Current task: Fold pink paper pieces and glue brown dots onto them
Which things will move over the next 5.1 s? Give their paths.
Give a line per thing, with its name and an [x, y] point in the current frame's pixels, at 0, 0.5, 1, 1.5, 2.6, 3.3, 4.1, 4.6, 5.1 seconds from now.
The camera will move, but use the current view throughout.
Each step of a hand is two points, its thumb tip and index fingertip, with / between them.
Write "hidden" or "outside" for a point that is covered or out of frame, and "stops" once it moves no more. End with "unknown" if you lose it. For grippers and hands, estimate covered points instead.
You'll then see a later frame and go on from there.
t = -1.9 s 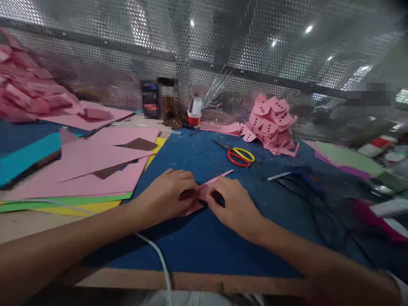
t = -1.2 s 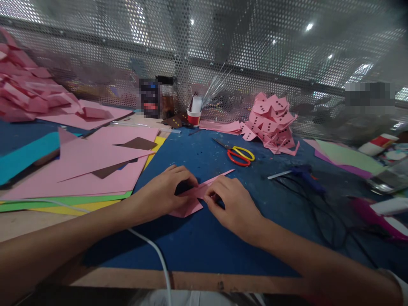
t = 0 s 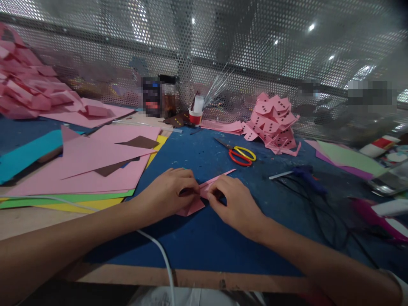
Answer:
left hand: [193, 192]/[198, 197] [196, 194]/[197, 197] [197, 193]/[198, 196] [196, 194]/[197, 196] [200, 201]/[194, 204] [200, 203]/[195, 204] [193, 200]/[190, 206] stops
right hand: [211, 194]/[212, 198] [210, 195]/[212, 199] [212, 196]/[213, 200] [211, 197]/[215, 201] [214, 198]/[215, 199] [216, 197]/[206, 196] [217, 206]/[211, 206] [216, 205]/[211, 205] [215, 203]/[203, 201]

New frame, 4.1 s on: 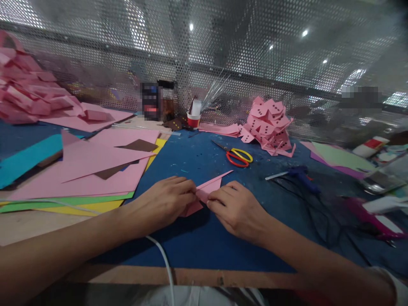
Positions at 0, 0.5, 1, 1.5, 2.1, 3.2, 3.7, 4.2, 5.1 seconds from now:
folded pink paper piece: [201, 193] [201, 193] [200, 193] [202, 193] [202, 193] [217, 193] [217, 196] [212, 203] [212, 205]
left hand: [192, 201]/[189, 208] [190, 199]/[187, 209] [190, 199]/[190, 208] [189, 198]/[188, 207] [189, 197]/[189, 207] [195, 193]/[201, 192] [198, 193]/[212, 187] [199, 197]/[208, 195] [201, 196]/[209, 197]
right hand: [215, 206]/[209, 207] [214, 206]/[209, 206] [213, 204]/[202, 202] [218, 206]/[208, 206] [221, 204]/[210, 204] [228, 197]/[224, 190] [224, 194]/[215, 189] [224, 195]/[215, 196] [225, 194]/[213, 195]

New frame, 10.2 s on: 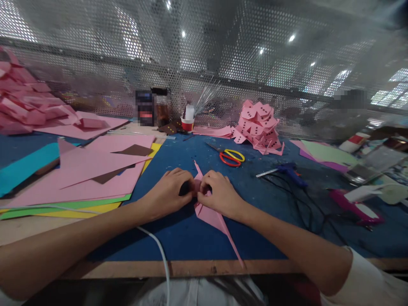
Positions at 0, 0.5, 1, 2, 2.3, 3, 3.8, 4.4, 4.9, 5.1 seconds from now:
folded pink paper piece: [205, 207] [204, 207] [205, 205] [204, 202] [205, 205] [206, 199] [204, 200] [206, 185] [202, 179] [208, 173]
left hand: [192, 191]/[192, 191] [192, 191]/[192, 191] [190, 191]/[193, 191] [191, 191]/[193, 191] [192, 190]/[193, 190] [184, 183]/[192, 186] [187, 182]/[192, 182] [183, 174]/[185, 175] [186, 174]/[187, 175] [188, 172]/[188, 174]
right hand: [200, 195]/[203, 195] [202, 195]/[204, 191] [202, 194]/[202, 192] [204, 193]/[201, 191] [201, 195]/[201, 191] [210, 181]/[207, 180] [205, 193]/[199, 186] [214, 180]/[212, 181] [214, 176]/[213, 176] [221, 168]/[217, 167]

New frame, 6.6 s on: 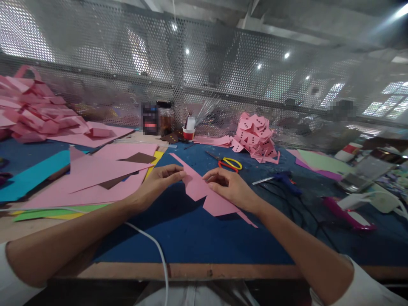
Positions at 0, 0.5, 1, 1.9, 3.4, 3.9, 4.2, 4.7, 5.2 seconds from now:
folded pink paper piece: [207, 192] [201, 181] [203, 178] [195, 186] [189, 190] [195, 200] [196, 202] [196, 202] [200, 205]
left hand: [187, 173]/[187, 178] [183, 169]/[187, 173] [179, 166]/[188, 171] [181, 167]/[178, 173] [180, 169]/[173, 178] [190, 192]/[201, 187] [190, 191]/[197, 192] [193, 192]/[198, 193] [196, 206]/[205, 207]
right hand: [211, 185]/[204, 181] [215, 175]/[209, 173] [213, 176]/[207, 173] [211, 183]/[202, 185] [209, 198]/[198, 196] [208, 201]/[199, 200] [208, 199]/[200, 199] [210, 199]/[205, 198] [215, 201]/[206, 202]

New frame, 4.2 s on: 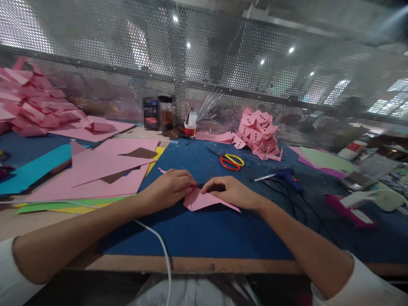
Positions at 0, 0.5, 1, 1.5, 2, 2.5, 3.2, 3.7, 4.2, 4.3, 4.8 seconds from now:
folded pink paper piece: [198, 197] [198, 198] [202, 201] [202, 201] [201, 201] [201, 201] [201, 200] [195, 196] [198, 197] [198, 198] [193, 188]
left hand: [191, 187]/[199, 187] [195, 187]/[199, 189] [198, 202]/[207, 202] [199, 204]/[206, 206] [199, 206]/[207, 207] [200, 206]/[207, 207] [199, 206]/[205, 207] [195, 187]/[201, 173] [193, 200]/[211, 200] [192, 201]/[210, 201] [192, 203]/[211, 203]
right hand: [210, 195]/[202, 194] [212, 195]/[207, 194] [217, 197]/[208, 198] [214, 204]/[208, 203] [213, 206]/[208, 205] [211, 207]/[209, 206] [207, 201]/[209, 205] [206, 201]/[209, 204] [209, 199]/[210, 203] stops

